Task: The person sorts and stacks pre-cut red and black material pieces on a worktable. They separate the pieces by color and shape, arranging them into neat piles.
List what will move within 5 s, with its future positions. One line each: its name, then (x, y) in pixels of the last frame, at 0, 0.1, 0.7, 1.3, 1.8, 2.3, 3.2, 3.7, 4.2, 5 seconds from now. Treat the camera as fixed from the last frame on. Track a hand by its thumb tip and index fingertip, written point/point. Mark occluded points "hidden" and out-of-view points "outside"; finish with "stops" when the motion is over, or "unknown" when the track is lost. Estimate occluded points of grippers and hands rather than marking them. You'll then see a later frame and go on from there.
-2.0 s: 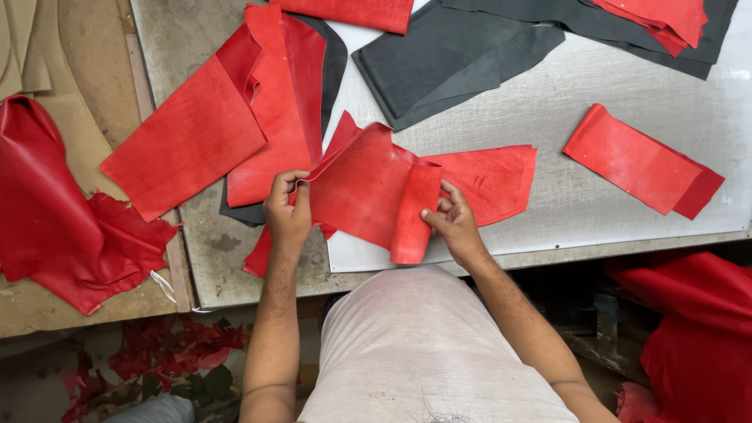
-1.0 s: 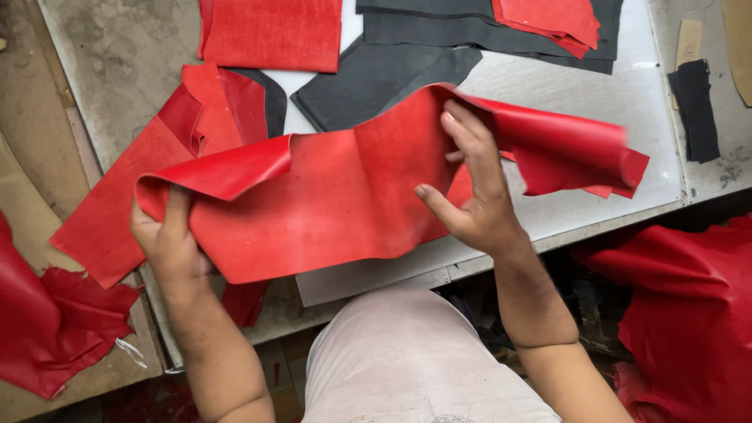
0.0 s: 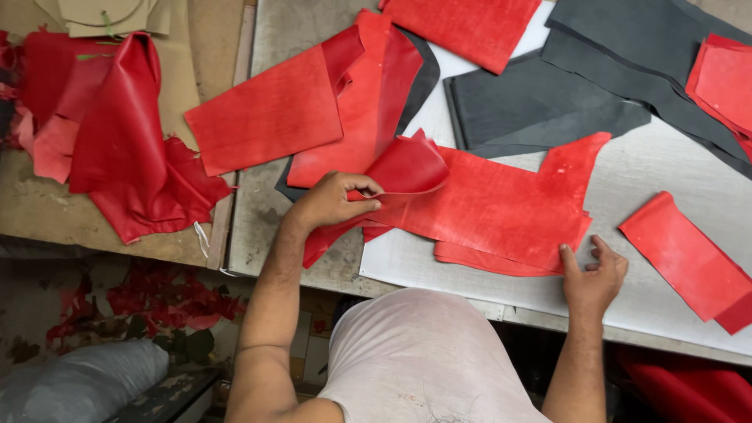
long red leather panel: (470, 206) (471, 206) (405, 186) stops
dark grey leather panel: (423, 76) (423, 76) (423, 76) (423, 76) (423, 76) (423, 76) (423, 76) (377, 68) (521, 45) (438, 173)
folded tapered red leather piece: (268, 114) (268, 114) (268, 114) (268, 114) (268, 114) (268, 114) (239, 111) (230, 101) (237, 104) (237, 104)
left hand: (373, 202)/(375, 190) (363, 191)/(365, 182) (323, 148)/(319, 128) (463, 246)/(465, 231) (486, 126)/(479, 115) (472, 135)/(469, 123) (271, 88)/(260, 75) (309, 105)/(276, 62) (303, 105)/(289, 102) (368, 130)/(355, 115)
right hand: (561, 249)/(594, 237) (562, 251)/(593, 240) (574, 262)/(590, 252) (565, 257)/(583, 248) (553, 259)/(575, 246) (501, 219)/(503, 201) (397, 85)/(405, 58) (396, 33)/(399, 10) outside (511, 210)/(533, 191)

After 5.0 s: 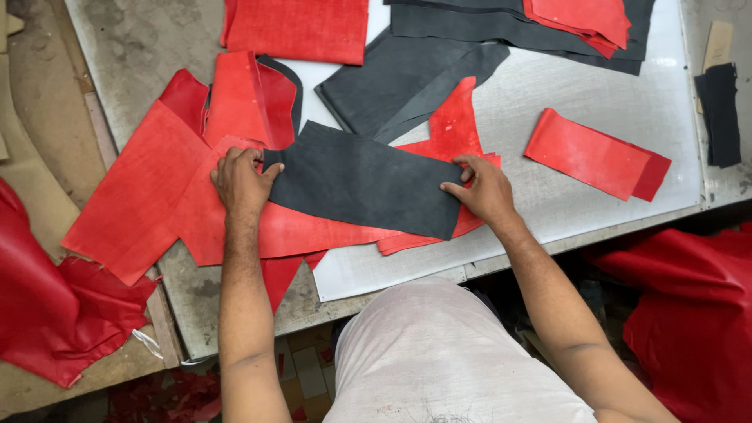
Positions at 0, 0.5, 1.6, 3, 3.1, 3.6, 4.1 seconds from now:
dark grey leather panel: (367, 180) (371, 194) (354, 157) (359, 164) (357, 164) (350, 169) (344, 171)
left hand: (281, 169)/(261, 159) (283, 196)/(278, 190) (257, 168)/(247, 164) (270, 172)/(262, 166) (270, 171)/(262, 165) (275, 174)/(265, 162) (279, 172)/(262, 160)
right hand: (446, 188)/(458, 162) (456, 192)/(459, 189) (460, 142)/(472, 123) (462, 148)/(473, 128) (462, 151)/(468, 136) (465, 150)/(464, 145) (460, 156)/(464, 144)

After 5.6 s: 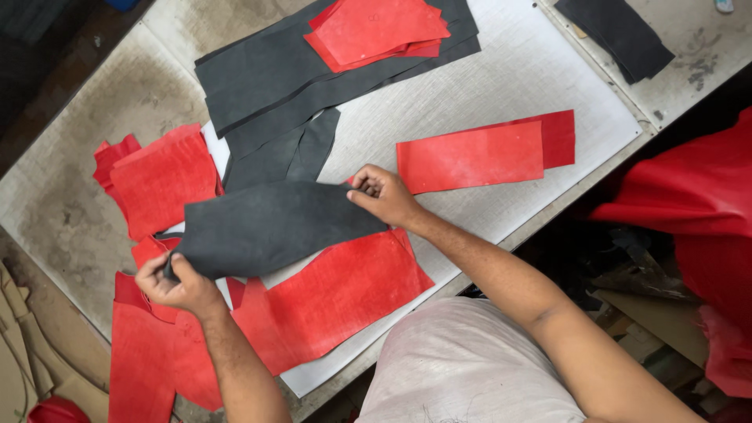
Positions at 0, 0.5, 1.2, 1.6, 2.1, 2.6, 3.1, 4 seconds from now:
dark grey leather panel: (268, 226) (297, 56) (284, 80) (286, 76) (290, 75) (292, 72) (300, 58) (296, 70)
left hand: (176, 257)/(166, 260) (210, 84)/(196, 77) (205, 113)/(193, 113) (205, 108)/(194, 109) (205, 109)/(195, 112) (203, 102)/(193, 105) (206, 89)/(195, 93) (208, 102)/(196, 108)
right hand: (351, 195)/(358, 191) outside (353, 29)/(363, 7) (358, 29)/(366, 7) (358, 33)/(362, 13) (361, 28)/(366, 9) (367, 10)/outside (374, 14)/(363, 0)

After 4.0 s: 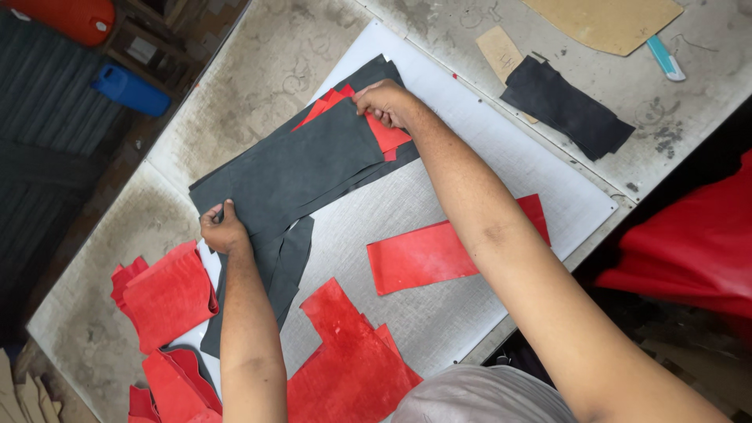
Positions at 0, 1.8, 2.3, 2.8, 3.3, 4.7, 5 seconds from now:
dark grey leather panel: (300, 168) (272, 265) (302, 368) (287, 333) (286, 343) (296, 343) (294, 347)
left hand: (230, 202)/(221, 208) (188, 323)/(174, 321) (237, 422)/(231, 422) (230, 385)/(212, 382) (221, 391)/(207, 385) (231, 387)/(217, 380) (230, 392)/(217, 385)
right hand: (362, 114)/(353, 102) (341, 174)/(341, 162) (342, 321)/(339, 311) (341, 310)/(339, 278) (343, 332)/(340, 299) (357, 310)/(348, 284) (352, 263)/(354, 278)

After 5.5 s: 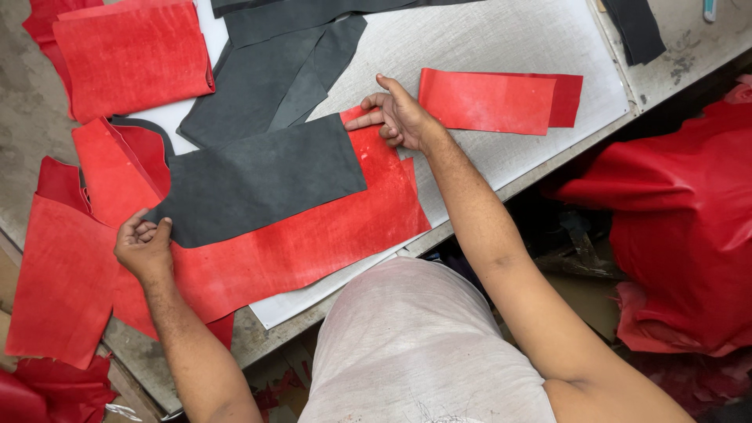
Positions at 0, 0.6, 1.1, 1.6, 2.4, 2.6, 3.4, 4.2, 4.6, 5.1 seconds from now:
dark grey leather panel: (264, 181) (254, 180) (348, 107) (385, 111) (385, 111) (385, 111) (389, 137) outside outside (443, 2)
stack of dark grey panels topped with red pieces: (311, 12) (311, 12) (311, 12) outside outside outside outside stops
left hand: (167, 221)/(147, 212) (166, 204)/(155, 204) (237, 132)/(231, 121) outside outside (288, 11)/outside (323, 160)/(311, 164) (328, 24)/(314, 30) (333, 27)/(317, 36) (329, 41)/(315, 46)
right hand: (380, 77)/(366, 110) (325, 136)/(323, 111) (447, 67)/(440, 51) outside outside outside (466, 132)/(476, 124) outside outside outside

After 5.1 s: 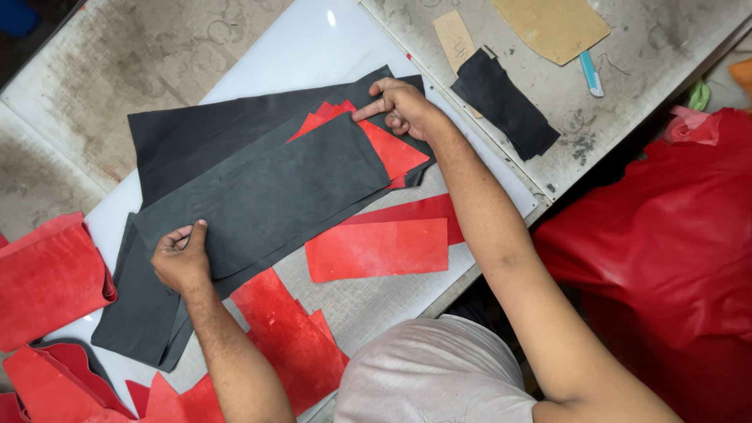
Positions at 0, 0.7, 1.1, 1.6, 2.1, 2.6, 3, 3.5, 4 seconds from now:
long red leather panel: (211, 399) (211, 399) (211, 399) (211, 399) (211, 399) outside (224, 365) outside outside
dark grey leather panel: (288, 194) (276, 191) (237, 211) outside outside outside stops
left hand: (202, 224)/(190, 231) (189, 218)/(176, 226) (222, 252)/(211, 252) outside outside outside outside outside outside
right hand: (390, 107)/(373, 93) (353, 105)/(358, 95) (313, 132)/(321, 126) (148, 364)/(146, 352) (178, 297)/(182, 293) (264, 288)/(260, 284) (256, 298)/(255, 294) (301, 361)/(301, 360) (146, 310)/(140, 306)

